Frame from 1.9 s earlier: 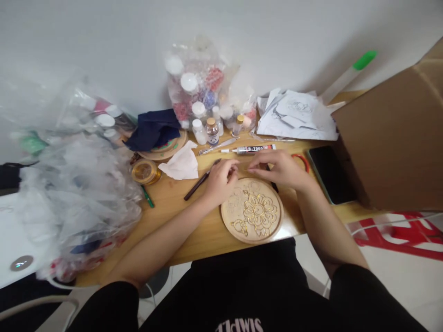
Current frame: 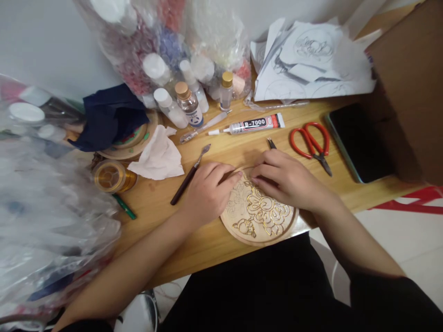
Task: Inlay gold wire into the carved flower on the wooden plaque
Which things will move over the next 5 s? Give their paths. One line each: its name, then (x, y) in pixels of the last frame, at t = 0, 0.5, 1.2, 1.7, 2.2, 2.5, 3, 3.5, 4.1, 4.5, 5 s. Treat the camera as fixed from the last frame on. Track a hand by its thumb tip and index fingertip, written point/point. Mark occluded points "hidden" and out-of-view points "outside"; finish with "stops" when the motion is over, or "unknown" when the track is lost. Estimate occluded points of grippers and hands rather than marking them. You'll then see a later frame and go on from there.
short piece of gold wire: (246, 168) (246, 169) (247, 169) (247, 169) (248, 168) (248, 167) (252, 168) (268, 161) hidden hidden hidden
left hand: (231, 181)/(243, 175) (231, 188)/(245, 178) (232, 189)/(246, 180) (232, 189)/(246, 180) (231, 188)/(245, 180) (230, 188)/(245, 180) (231, 187)/(245, 180) (231, 186)/(247, 178) (231, 186)/(246, 178) (232, 185)/(244, 173) (234, 175)/(239, 165)
right hand: (253, 179)/(252, 181) (252, 179)/(252, 182) (251, 178)/(253, 181) (251, 179)/(250, 180) (256, 178)/(255, 178) (256, 177)/(253, 178) (259, 179)/(256, 180) (262, 192)/(253, 180) (266, 192)/(254, 180) stops

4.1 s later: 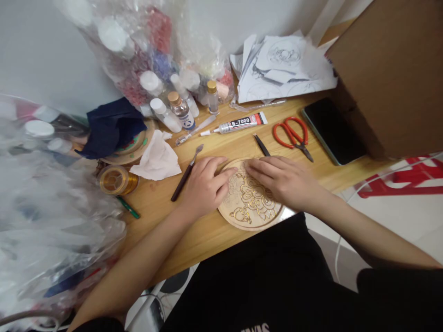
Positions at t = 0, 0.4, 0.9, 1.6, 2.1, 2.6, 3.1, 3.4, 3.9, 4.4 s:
left hand: (225, 178)/(237, 170) (225, 177)/(236, 165) (226, 167)/(230, 158) (234, 167)/(234, 161) (236, 166)/(234, 161) stops
right hand: (256, 180)/(245, 171) (257, 180)/(244, 171) (258, 178)/(244, 171) (258, 175)/(248, 170) (260, 173)/(249, 168) (265, 170)/(250, 165) (266, 171)/(250, 167) (263, 171)/(248, 166) (263, 168)/(247, 164) (265, 168)/(248, 165)

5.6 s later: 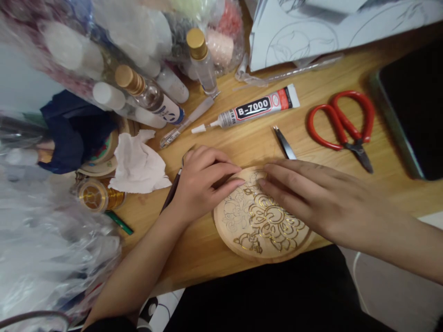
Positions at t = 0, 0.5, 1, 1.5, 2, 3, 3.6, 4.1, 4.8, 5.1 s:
black tweezers: (287, 147) (287, 147) (287, 147) (287, 147) (287, 147) (300, 207) (278, 199) (276, 197) (276, 198) (278, 195)
short piece of gold wire: hidden hidden (272, 158) (267, 169) (253, 174) (247, 179) (243, 179) stops
right hand: (288, 193)/(262, 182) (289, 197)/(259, 186) (281, 199)/(260, 186) (327, 133)/(334, 134) (294, 145)/(304, 137) (263, 209)/(259, 187) (251, 202)/(241, 191) (249, 200)/(237, 190) stops

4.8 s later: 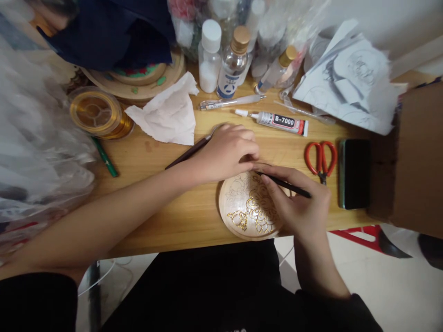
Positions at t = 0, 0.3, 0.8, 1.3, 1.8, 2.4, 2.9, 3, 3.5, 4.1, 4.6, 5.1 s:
black tweezers: (284, 184) (286, 183) (288, 180) (287, 183) (287, 183) (287, 185) (284, 189) (289, 189) (274, 177) (271, 182) stops
left hand: (255, 163)/(250, 162) (256, 163)/(251, 162) (254, 163)/(251, 163) (253, 162)/(250, 163) (253, 163)/(250, 163) (255, 161)/(252, 163) (251, 154)/(257, 158) (250, 154)/(257, 158) (252, 155)/(258, 157) (250, 164)/(256, 167) (253, 169)/(254, 171) (248, 172)/(257, 173)
right hand: (264, 180)/(260, 167) (264, 180)/(260, 169) (265, 181)/(258, 173) (269, 182)/(258, 184) (271, 180)/(255, 188) (269, 183)/(261, 180) (268, 184)/(262, 180) (274, 186)/(269, 180) (279, 173)/(266, 169) (268, 171)/(264, 175) stops

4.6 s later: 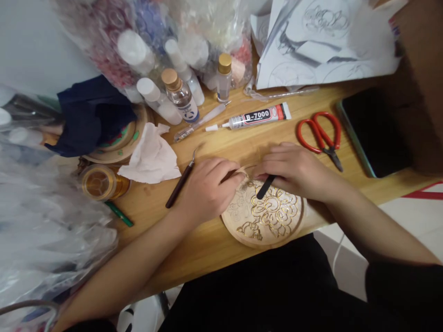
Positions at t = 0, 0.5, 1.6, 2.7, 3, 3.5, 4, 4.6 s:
black tweezers: (267, 184) (266, 183) (283, 185) (279, 176) (280, 178) (280, 171) (276, 166) (273, 163)
right hand: (257, 175)/(255, 179) (258, 174)/(255, 179) (262, 188)/(256, 180) (257, 184)/(255, 180) (260, 185)/(256, 182) (262, 184)/(256, 181) (262, 176)/(255, 178) (260, 177)/(250, 180)

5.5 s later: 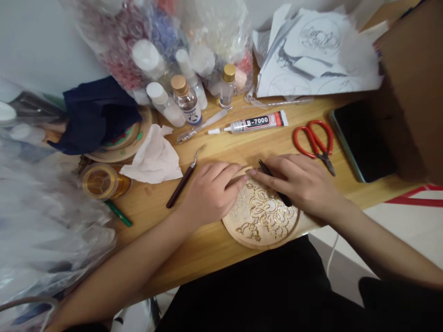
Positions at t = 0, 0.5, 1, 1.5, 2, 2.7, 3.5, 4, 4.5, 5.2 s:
black tweezers: (275, 183) (269, 177) (267, 174) (267, 174) (266, 174) (266, 174) (276, 183) (267, 176) stops
short piece of gold wire: (248, 166) (247, 155) (258, 157) (248, 155) (250, 156) (249, 155) (247, 158) (250, 162) stops
left hand: (240, 185)/(247, 178) (239, 184)/(247, 178) (239, 188)/(255, 179) (234, 187)/(247, 176) (233, 184)/(250, 176) (233, 183)/(248, 183) (230, 182)/(248, 183) (232, 183)/(248, 181) (230, 181)/(248, 177) (234, 187)/(248, 178)

